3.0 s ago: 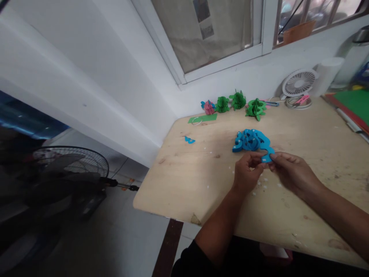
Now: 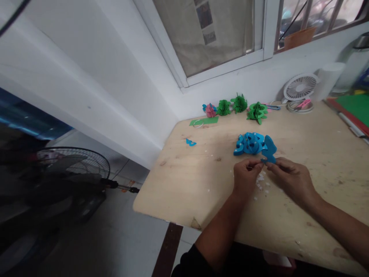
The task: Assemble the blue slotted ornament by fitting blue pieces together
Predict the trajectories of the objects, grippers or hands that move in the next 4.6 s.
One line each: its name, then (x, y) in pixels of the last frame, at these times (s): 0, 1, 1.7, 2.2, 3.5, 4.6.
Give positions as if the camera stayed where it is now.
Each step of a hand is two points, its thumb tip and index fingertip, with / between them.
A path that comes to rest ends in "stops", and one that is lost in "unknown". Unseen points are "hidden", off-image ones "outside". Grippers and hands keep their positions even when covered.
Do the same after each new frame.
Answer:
left hand: (263, 163)/(264, 163) (262, 164)/(262, 165) (260, 165)/(260, 166) (265, 163)/(264, 166) (265, 175)/(266, 176) (260, 158)/(262, 164)
right hand: (266, 164)/(270, 173) (266, 166)/(264, 172) (266, 162)/(268, 168) (268, 166)/(266, 173) (269, 159)/(272, 165) (265, 165)/(267, 170)

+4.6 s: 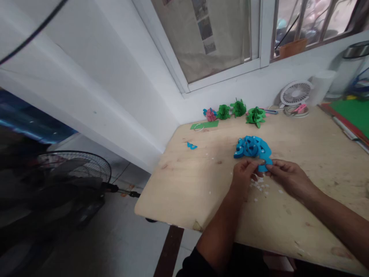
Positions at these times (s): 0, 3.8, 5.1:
blue curved ornament assembly: (266, 158) (267, 178) (267, 176)
small blue curved piece: (192, 146) (250, 170) (261, 163)
left hand: (258, 160)/(261, 166) (253, 171)/(249, 170) (265, 165)/(260, 169)

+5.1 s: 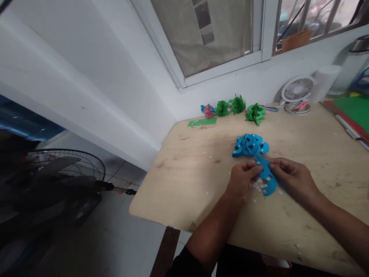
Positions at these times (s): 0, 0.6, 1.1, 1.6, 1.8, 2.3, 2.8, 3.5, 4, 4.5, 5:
left hand: (266, 166)/(260, 170) (267, 164)/(261, 169) (266, 163)/(261, 169) (265, 162)/(259, 168) (264, 162)/(259, 169) (264, 164)/(259, 169) (265, 165)/(258, 170) (265, 166)/(253, 169) (266, 171)/(262, 160) (265, 173)/(262, 166) (263, 171)/(265, 164)

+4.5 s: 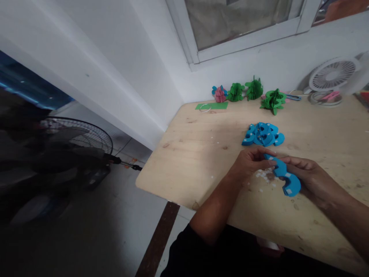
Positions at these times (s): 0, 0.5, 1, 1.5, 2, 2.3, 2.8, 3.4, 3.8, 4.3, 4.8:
blue curved ornament assembly: (285, 175) (286, 175) (287, 178) (282, 175) (281, 173) (279, 175) (283, 167) (282, 165) (282, 167) (285, 165) (281, 161)
left hand: (281, 165)/(276, 157) (279, 163)/(280, 155) (276, 162)/(277, 158) (273, 157)/(274, 155) (272, 156)/(272, 154) (271, 157)/(273, 155) (277, 157)/(268, 157) (284, 163)/(278, 166) (283, 163)/(276, 167) (288, 167)/(281, 169) (294, 167)/(285, 174)
right hand: (280, 164)/(276, 164) (278, 162)/(275, 165) (278, 164)/(274, 166) (278, 164)/(274, 163) (277, 162)/(281, 164) (276, 164)/(276, 170) (284, 158)/(283, 164) (282, 158)/(283, 164) (281, 158)/(284, 158) (284, 155)/(284, 159) (282, 159)/(282, 159)

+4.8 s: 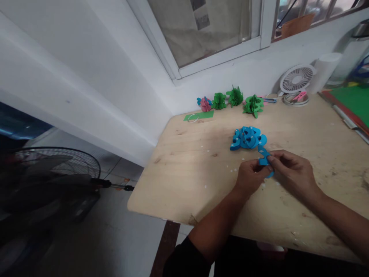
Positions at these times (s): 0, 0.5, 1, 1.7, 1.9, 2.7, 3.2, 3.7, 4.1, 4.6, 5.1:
blue curved ornament assembly: (266, 161) (271, 156) (273, 156) (266, 151) stops
left hand: (277, 165)/(272, 172) (277, 171)/(272, 168) (276, 168)/(276, 165) (265, 161)/(264, 158) (265, 164)/(266, 159) (264, 164)/(265, 160) (263, 159)/(260, 158) (265, 162)/(258, 164) (261, 163)/(263, 162) (262, 162)/(266, 162) (261, 163)/(264, 168)
right hand: (266, 158)/(267, 158) (269, 153)/(274, 153) (271, 150)/(276, 151) (269, 157)/(269, 163) (269, 156)/(271, 166) (266, 159)/(264, 165) (262, 159)/(268, 166) (265, 156)/(268, 167) (262, 158)/(266, 164) (261, 159)/(271, 170) (261, 159)/(269, 167)

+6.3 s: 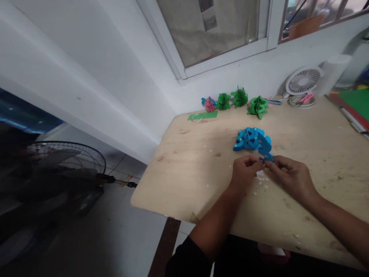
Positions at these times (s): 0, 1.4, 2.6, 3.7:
blue curved ornament assembly: (265, 150) (263, 153) (259, 174) (268, 175)
left hand: (263, 164)/(263, 166) (264, 165)/(259, 162) (258, 159)/(255, 163) (263, 161)/(264, 160)
right hand: (265, 163)/(273, 174) (260, 163)/(272, 175) (258, 171)/(265, 179) (263, 163)/(265, 169)

